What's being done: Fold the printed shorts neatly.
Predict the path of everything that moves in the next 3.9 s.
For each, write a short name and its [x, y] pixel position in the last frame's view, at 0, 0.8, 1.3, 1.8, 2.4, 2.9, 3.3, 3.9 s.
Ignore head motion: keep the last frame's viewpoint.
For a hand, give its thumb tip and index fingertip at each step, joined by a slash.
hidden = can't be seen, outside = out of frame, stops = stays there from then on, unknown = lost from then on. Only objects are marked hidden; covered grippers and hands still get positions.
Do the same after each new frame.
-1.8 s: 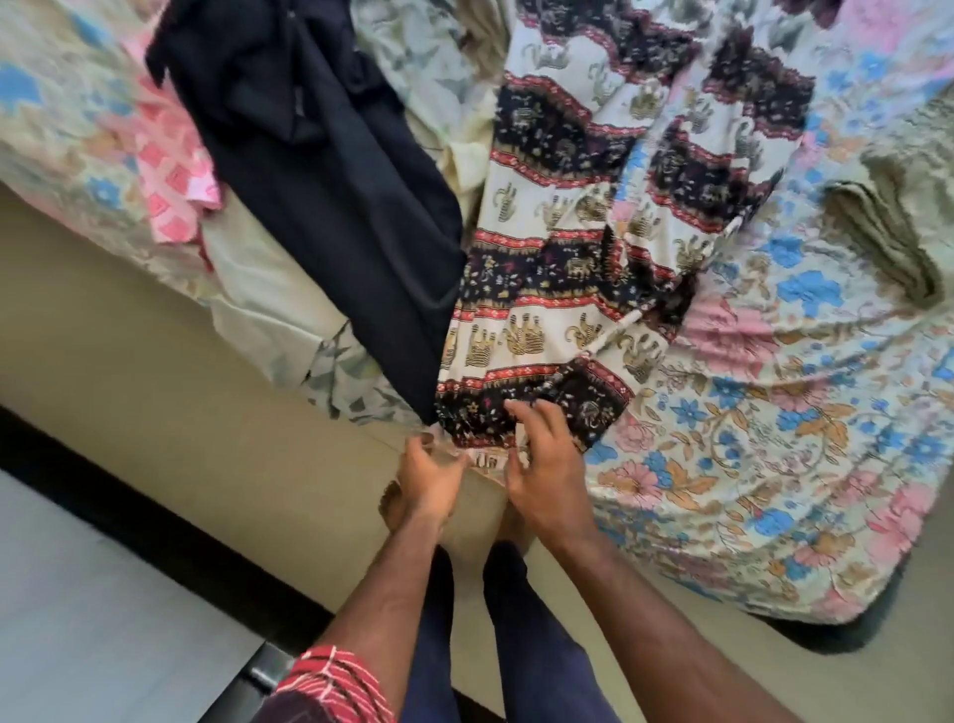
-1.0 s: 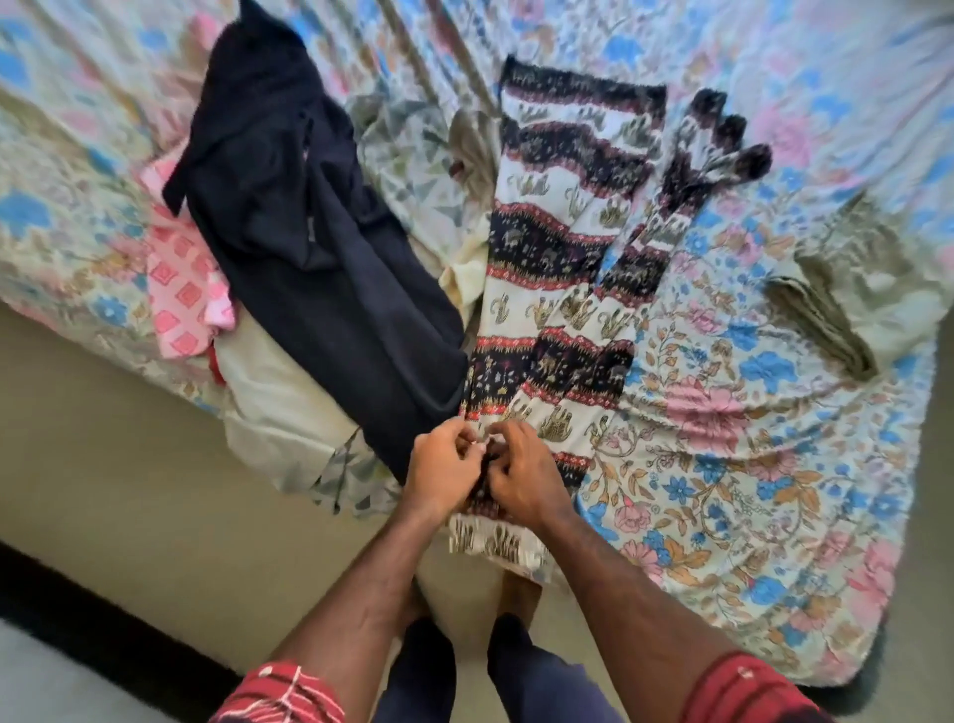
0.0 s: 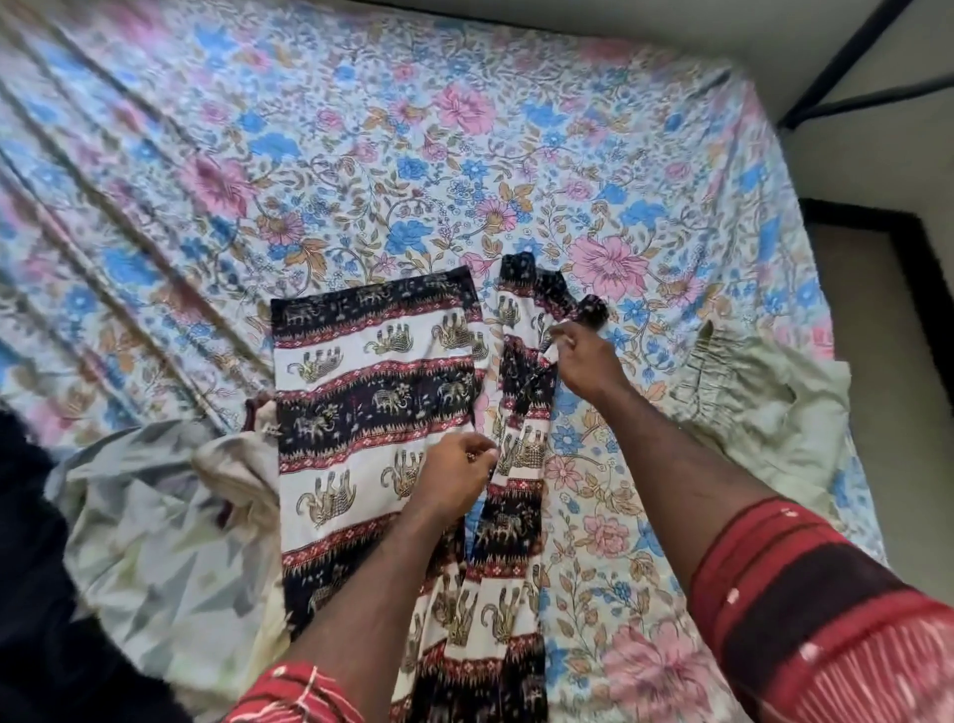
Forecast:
elephant-print patterned pants: [417, 537] [411, 499] [417, 508] [420, 503] [364, 519] [387, 570] [391, 590] [402, 605]
left hand: [493, 451]/[495, 446] [529, 431]/[508, 405] [495, 404]/[500, 404] [381, 463]/[360, 452] [323, 507]/[314, 499] [329, 581]/[323, 583] [349, 611]/[350, 611] [342, 712]/[343, 706]
right hand: [565, 342]/[553, 332] [550, 336]/[555, 338] [527, 327]/[541, 336] [365, 272]/[379, 251] [300, 362]/[301, 348] [319, 655]/[336, 648] [353, 646]/[340, 639] [385, 701]/[371, 692]

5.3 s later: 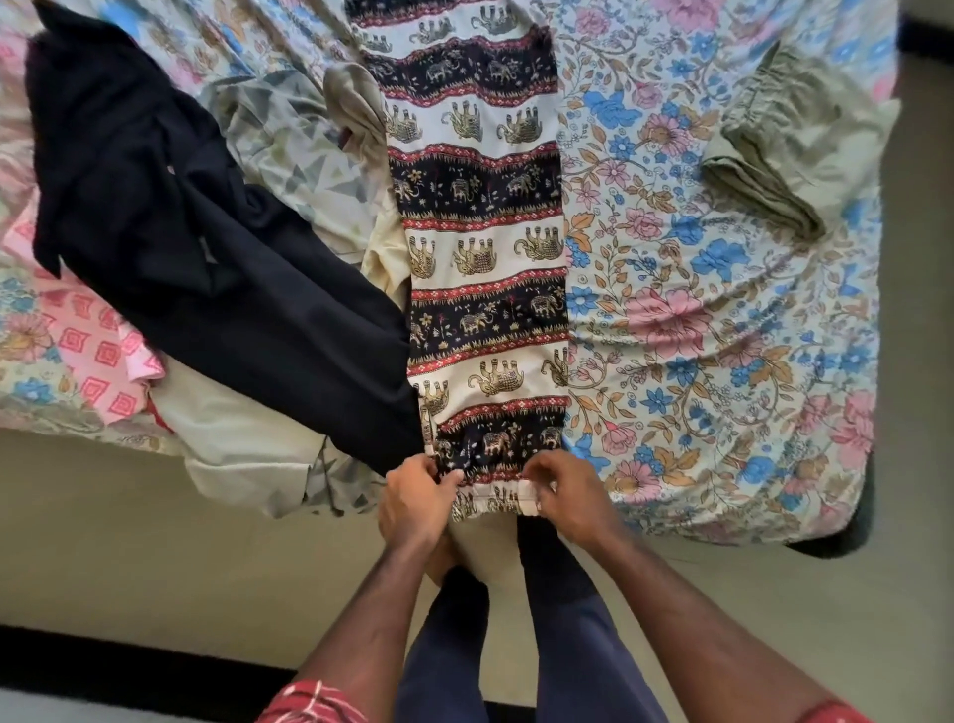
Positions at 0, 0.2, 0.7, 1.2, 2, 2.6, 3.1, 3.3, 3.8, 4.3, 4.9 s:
elephant-print patterned pants: [480, 246] [481, 251] [487, 269] [489, 278] [506, 295] [496, 262] [495, 261] [497, 263] [517, 303] [525, 296] [511, 282]
left hand: [461, 471]/[441, 480] [467, 484]/[440, 485] [503, 533]/[481, 483] [494, 535]/[487, 489] [495, 474]/[494, 458] [470, 384]/[449, 363] [461, 475]/[459, 411] [460, 448]/[464, 399] [495, 512]/[513, 488] [485, 407]/[492, 410] [503, 429]/[479, 414]
right hand: [541, 485]/[524, 471] [562, 501]/[529, 472] [544, 490]/[493, 469] [559, 511]/[505, 477] [562, 456]/[555, 456] [560, 382]/[566, 344] [561, 453]/[554, 392] [568, 438]/[551, 393] [635, 498]/[607, 473] [614, 368]/[609, 377] [597, 398]/[594, 398]

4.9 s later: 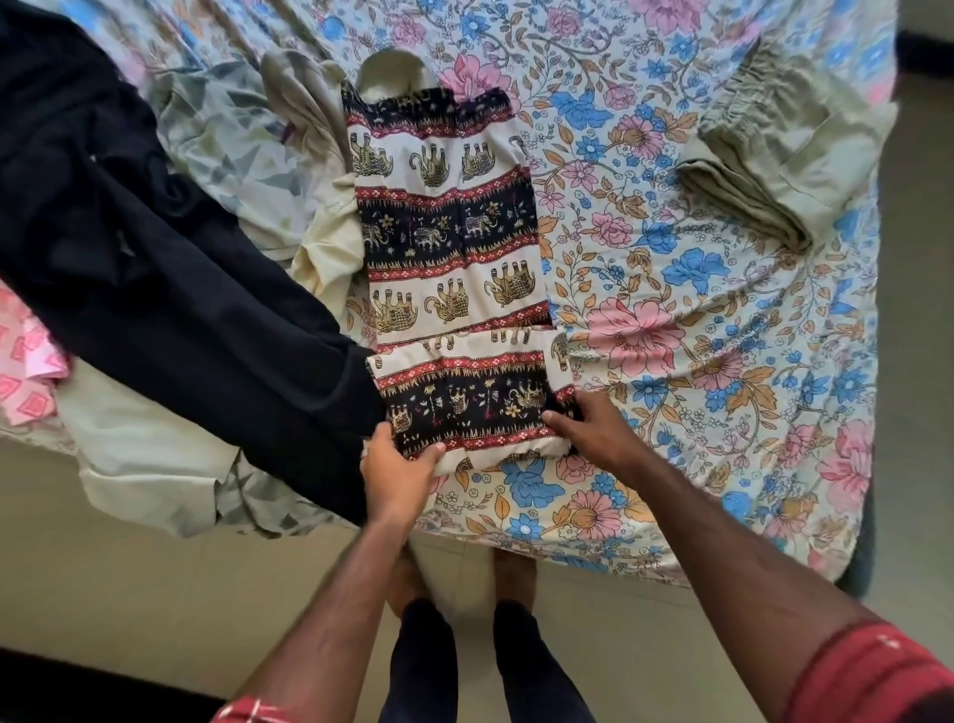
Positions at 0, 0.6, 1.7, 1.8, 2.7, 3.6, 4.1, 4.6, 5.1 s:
elephant-print patterned pants: [455, 283] [496, 356] [489, 349] [490, 351] [468, 275] [470, 280] [471, 275] [471, 269] [470, 266]
left hand: [440, 446]/[414, 428] [439, 408]/[417, 412] [506, 557]/[466, 473] [491, 537]/[470, 469] [422, 316]/[397, 331] [409, 302]/[404, 302] [401, 301]/[386, 297] [398, 327]/[360, 321] [453, 388]/[436, 399]
right hand: [547, 415]/[546, 415] [603, 405]/[617, 380] [609, 514]/[584, 453] [614, 502]/[587, 453] [558, 290]/[566, 316] [535, 264]/[548, 268] [576, 236]/[582, 260] [592, 264]/[587, 282] [561, 329]/[564, 337]

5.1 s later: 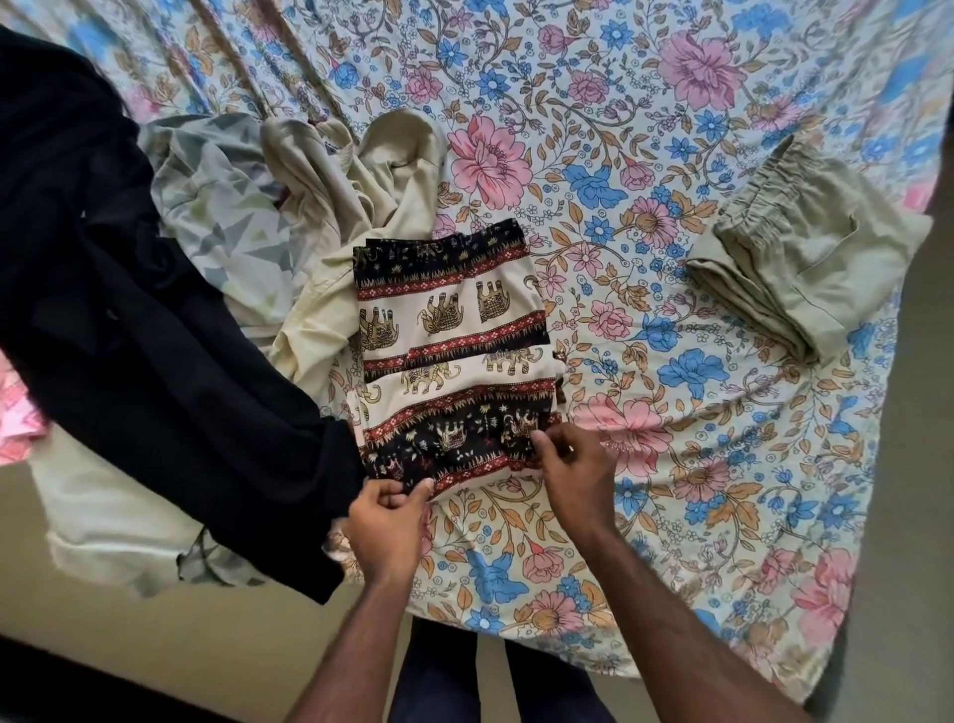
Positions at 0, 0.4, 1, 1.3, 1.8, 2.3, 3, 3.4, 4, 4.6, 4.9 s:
elephant-print patterned pants: [455, 358] [460, 361] [461, 363] [464, 366] [461, 364] [473, 399] [492, 437] [484, 442] [595, 416] [744, 289] [781, 263]
left hand: [424, 482]/[406, 493] [420, 520]/[413, 508] [371, 513]/[368, 508] [367, 515]/[366, 516] [417, 547]/[398, 471] [423, 537]/[444, 489] [421, 433]/[383, 408] [470, 445]/[416, 460] [575, 382]/[544, 396] [756, 216]/[801, 266] [868, 196]/[799, 205]
right hand: [540, 437]/[541, 446] [528, 491]/[541, 456] [590, 473]/[581, 454] [611, 464]/[608, 456] [563, 479]/[537, 403] [581, 490]/[554, 454] [557, 402]/[576, 386] [532, 432]/[561, 424] [721, 405]/[717, 356] outside outside

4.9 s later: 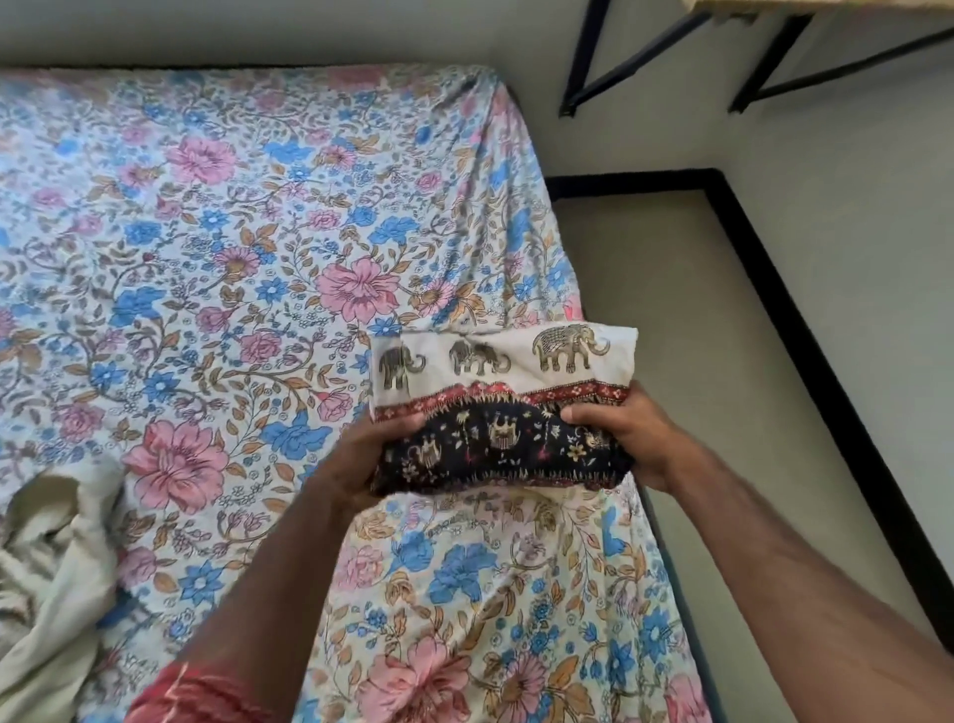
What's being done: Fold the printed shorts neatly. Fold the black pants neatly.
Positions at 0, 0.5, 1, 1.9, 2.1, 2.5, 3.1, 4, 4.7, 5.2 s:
left hand: [441, 433]/[432, 420] [426, 432]/[402, 406] [383, 515]/[368, 522] outside outside outside outside outside unknown
right hand: [552, 421]/[570, 385] [566, 429]/[592, 400] [452, 507]/[451, 503] outside outside outside outside outside outside unknown

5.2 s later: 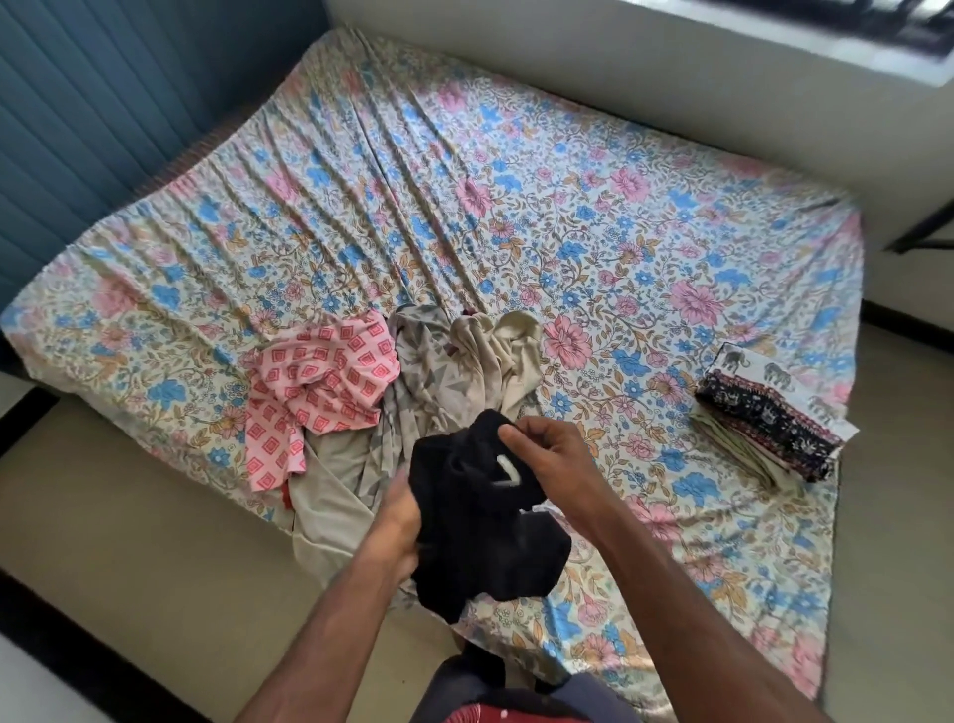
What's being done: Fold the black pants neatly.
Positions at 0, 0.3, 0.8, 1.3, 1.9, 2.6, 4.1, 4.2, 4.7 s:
black pants: [480, 514] [506, 535] [521, 501] [526, 480] [574, 534] [606, 514] [570, 522] [575, 530] [561, 513]
left hand: [455, 461]/[464, 470] [487, 446]/[482, 454] [491, 440]/[486, 429] [449, 344]/[479, 342] [599, 470]/[589, 465] [634, 456]/[633, 493] [461, 423]/[473, 415] [481, 419]/[493, 411] [396, 410]/[410, 400]
right hand: [501, 426]/[507, 459] [527, 426]/[515, 439] [623, 391]/[639, 390] [652, 365]/[665, 354] [643, 397]/[659, 388] [691, 371]/[687, 385] [731, 431]/[728, 425] [699, 450]/[715, 443] [810, 413]/[821, 404]

